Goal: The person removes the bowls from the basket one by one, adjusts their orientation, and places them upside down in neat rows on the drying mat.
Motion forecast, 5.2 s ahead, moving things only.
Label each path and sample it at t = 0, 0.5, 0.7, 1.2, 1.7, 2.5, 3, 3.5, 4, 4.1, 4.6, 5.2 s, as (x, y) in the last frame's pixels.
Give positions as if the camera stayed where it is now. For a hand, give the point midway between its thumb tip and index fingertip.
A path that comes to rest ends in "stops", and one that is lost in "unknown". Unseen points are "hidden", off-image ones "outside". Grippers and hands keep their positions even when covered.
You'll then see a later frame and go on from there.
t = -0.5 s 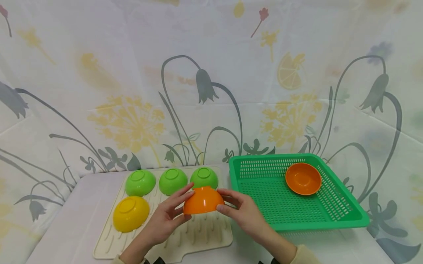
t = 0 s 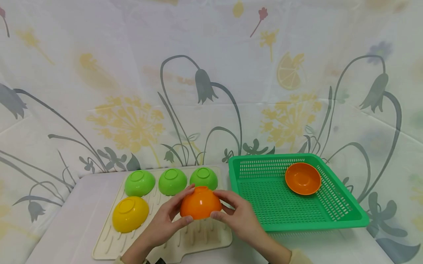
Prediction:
orange plastic bowl: (200, 203) (195, 209) (192, 211) (185, 213) (175, 211) (170, 210) stops
left hand: (196, 201) (192, 210) (190, 214) (186, 215) (176, 213) (172, 209) stops
right hand: (213, 201) (206, 208) (203, 209) (196, 209) (186, 207) (183, 207) (183, 205) (192, 193) (231, 167) (241, 162) (293, 147) (308, 160)

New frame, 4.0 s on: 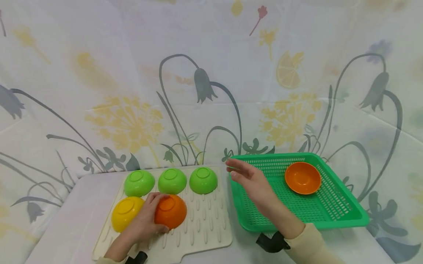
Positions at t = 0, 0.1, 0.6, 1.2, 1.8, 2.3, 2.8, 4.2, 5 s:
orange plastic bowl: (303, 178) (303, 178) (303, 178) (302, 178) (297, 180) (293, 177) (288, 175) (245, 196) (212, 205)
left hand: (173, 211) (173, 211) (173, 211) (173, 211) (173, 211) (173, 212) (172, 211) (179, 200) (197, 205)
right hand: (230, 167) (241, 161) (293, 147) (308, 159) (308, 170) (304, 168) (298, 164) (255, 182) (226, 190)

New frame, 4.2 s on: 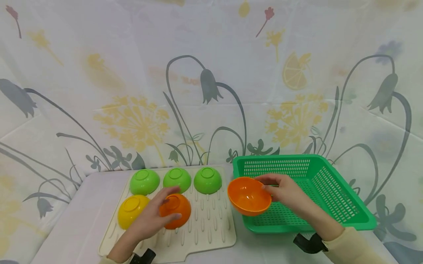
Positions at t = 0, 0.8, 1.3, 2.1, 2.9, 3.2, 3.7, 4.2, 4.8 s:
orange plastic bowl: (250, 197) (217, 205) (213, 206) (212, 205) (209, 203) (209, 204) (209, 202) (210, 202) (208, 204)
left hand: (184, 199) (202, 205) (204, 205) (202, 205) (199, 201) (200, 203) (206, 209) (206, 209) (204, 203)
right hand: (259, 183) (231, 191) (228, 192) (228, 194) (227, 193) (227, 192) (225, 191) (222, 195) (219, 200)

